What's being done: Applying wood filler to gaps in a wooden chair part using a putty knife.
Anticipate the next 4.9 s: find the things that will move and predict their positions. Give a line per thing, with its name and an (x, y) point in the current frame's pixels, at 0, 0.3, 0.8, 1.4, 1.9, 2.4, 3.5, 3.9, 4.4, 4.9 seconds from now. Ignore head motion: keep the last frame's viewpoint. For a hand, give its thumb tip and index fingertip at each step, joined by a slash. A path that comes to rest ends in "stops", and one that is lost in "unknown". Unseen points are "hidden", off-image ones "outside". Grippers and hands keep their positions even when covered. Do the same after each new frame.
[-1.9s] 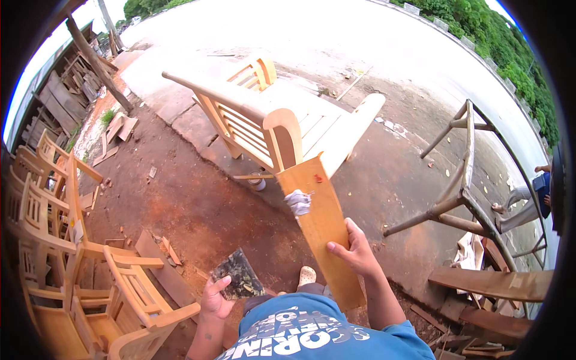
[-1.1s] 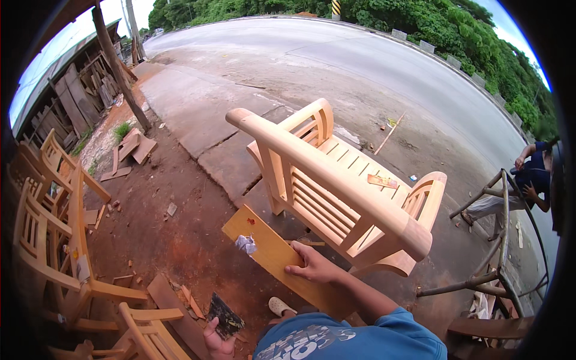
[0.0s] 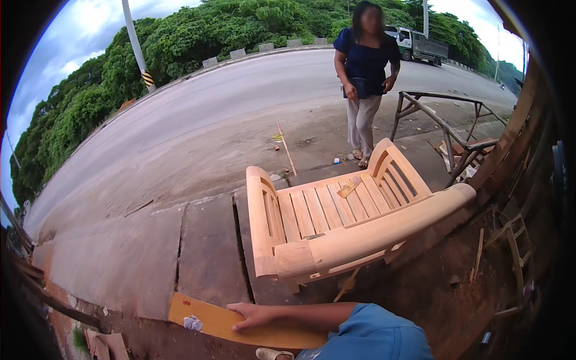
flat wooden mixing board: (245, 328) (224, 303) (215, 285) (219, 229) (198, 205) (199, 194) (195, 193) (193, 192) (167, 191) (162, 199)
metal putty scraper blade: (229, 355) (186, 338) (183, 314) (180, 266) (160, 249) (155, 228) (157, 236) (158, 236) (140, 219) (131, 204)
left hand: outside (181, 350)/(184, 343) (175, 314)/(181, 307) (174, 263)/(180, 261) (154, 247)/(161, 244) (150, 226)/(155, 223) (151, 234)/(155, 231) (153, 235)/(157, 232) (139, 222)/(143, 218) (132, 208)/(133, 195)
right hand: (233, 331)/(228, 319) (212, 303)/(215, 294) (210, 280)/(218, 277) (221, 215)/(222, 220) (200, 199)/(201, 194) (202, 190)/(202, 181) (194, 178)/(193, 180) (199, 167)/(192, 180) (164, 186)/(170, 183) (161, 193)/(166, 194)

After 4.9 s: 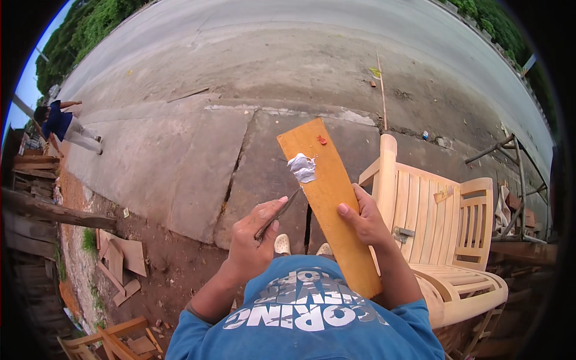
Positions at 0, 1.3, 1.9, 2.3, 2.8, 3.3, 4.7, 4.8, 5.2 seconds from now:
flat wooden mixing board: (333, 207) (326, 223) (335, 203) (359, 193) (341, 212) (342, 211) (336, 221) (344, 214) (339, 213)
metal putty scraper blade: (277, 214) (292, 215) (301, 194) (290, 185) (309, 200) (282, 172) (273, 176) (269, 181) (296, 196)
left hand: (277, 222)/(284, 197) (281, 241)/(300, 211) (310, 223)/(324, 199) (279, 202)/(296, 175) (295, 230)/(319, 203) (257, 196)/(289, 169) (256, 188)/(291, 173) (245, 196)/(284, 171) (294, 232)/(313, 202)
right hand: (339, 205)/(335, 193) (331, 224)/(331, 213) (340, 190)/(331, 181) (363, 172)/(352, 163) (347, 198)/(336, 189) (349, 207)/(348, 200) (341, 223)/(342, 214) (348, 208)/(347, 198) (344, 196)/(332, 186)

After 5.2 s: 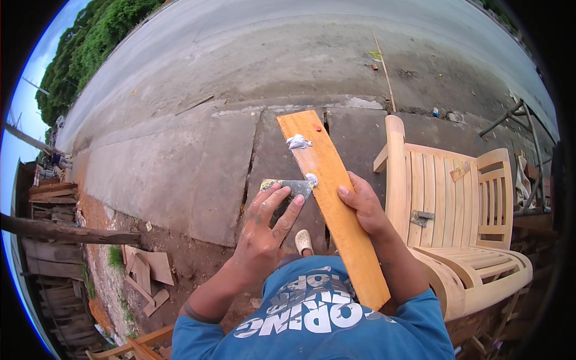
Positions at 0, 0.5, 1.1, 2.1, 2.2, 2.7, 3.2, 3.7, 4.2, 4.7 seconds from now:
flat wooden mixing board: (337, 205) (337, 200) (334, 221) (342, 210) (349, 204) (345, 211) (349, 213) stops
metal putty scraper blade: (286, 193) (281, 192) (292, 214) (290, 215) (284, 212) (291, 205) (295, 200) (304, 197) (307, 199) (319, 196)
left hand: (291, 230)/(302, 198) (257, 222)/(288, 189) (268, 232)/(301, 210) (301, 240)/(304, 210) (296, 247)/(298, 212) (313, 244)/(313, 206) (307, 235)/(313, 201) (299, 224)/(326, 201) (300, 222)/(326, 202) (303, 220)/(331, 198)
right hand: (339, 187)/(327, 178) (340, 188)/(339, 181) (335, 209)/(338, 203) (345, 194)/(340, 191) (353, 192)/(350, 184) (349, 199)/(348, 190) (352, 200)/(351, 196) (353, 202)/(352, 198) (354, 203)/(352, 197) (355, 197)/(350, 193)

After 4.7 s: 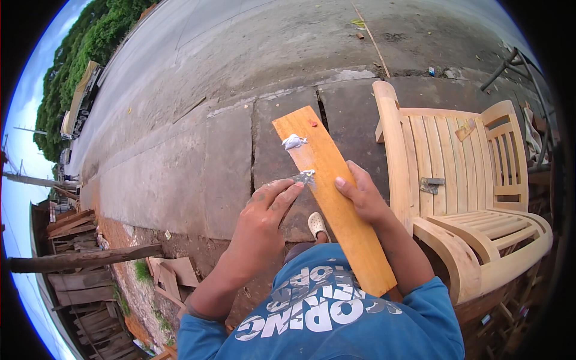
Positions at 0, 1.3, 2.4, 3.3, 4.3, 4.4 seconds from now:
metal putty scraper blade: (290, 184) (278, 184) (290, 200) (281, 193) (285, 180) (291, 179)
left hand: (278, 212)/(301, 185) (273, 214)/(285, 187) (274, 223)/(298, 188) (282, 217)/(299, 192) (275, 208)/(301, 183) (268, 205)/(298, 178)

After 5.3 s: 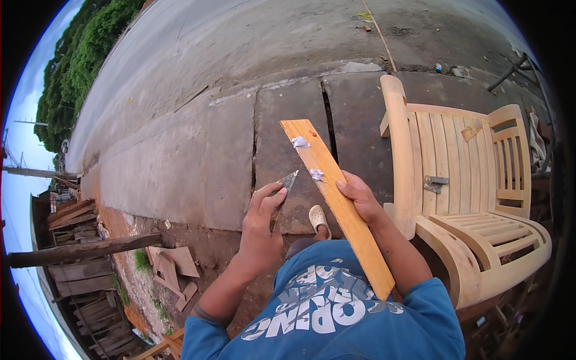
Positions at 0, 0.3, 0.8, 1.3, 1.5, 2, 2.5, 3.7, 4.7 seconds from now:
flat wooden mixing board: (337, 205) (335, 205) (335, 205) (341, 200) (342, 194) (342, 202) (337, 206) (345, 209) (349, 196)
metal putty scraper blade: (284, 186) (291, 201) (306, 193) (293, 191) (287, 193) (278, 203) (291, 188) (282, 206) (311, 219)
left hand: (274, 218)/(287, 190) (276, 219)/(300, 188) (316, 219)/(318, 198) (312, 222)/(306, 200) (289, 216)/(287, 196) (280, 199)/(280, 192) (271, 203)/(295, 179) (279, 220)/(294, 199) (299, 230)/(321, 210)
right hand: (337, 179)/(324, 177) (334, 184)/(326, 179) (335, 181)/(324, 178) (342, 174)/(330, 170) (349, 170)/(333, 166) (344, 184)/(334, 178) (339, 182)/(343, 187) (347, 182)/(343, 184) (353, 172)/(339, 170)

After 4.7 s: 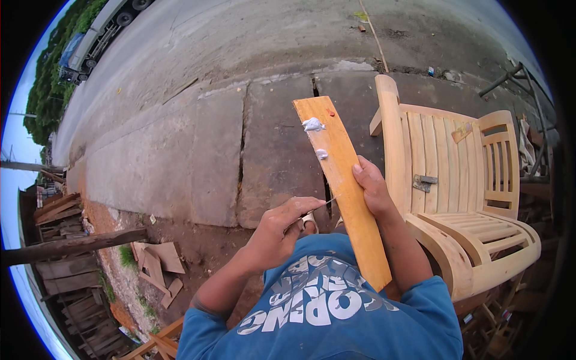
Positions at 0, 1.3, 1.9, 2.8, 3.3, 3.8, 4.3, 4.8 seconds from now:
flat wooden mixing board: (347, 189) (341, 176) (354, 183) (460, 305) (461, 312) (461, 313) (484, 268) (479, 262)
metal putty scraper blade: (311, 211) (299, 163) (295, 190) (456, 232) (450, 247) (457, 239) (491, 233) (486, 242)
left hand: (297, 223)/(321, 201) (288, 198)/(303, 165) (284, 199)/(307, 177) (445, 226)/(461, 235) (431, 242)/(457, 256) (445, 227)/(462, 242) (473, 221)/(496, 244) (474, 229)/(488, 250)
right hand: (352, 165)/(336, 163) (351, 163)/(348, 162) (366, 164)/(363, 167) (478, 310)/(480, 300) (479, 316)/(477, 306) (475, 316)/(474, 309) (488, 281)/(487, 271) (480, 274)/(477, 271)

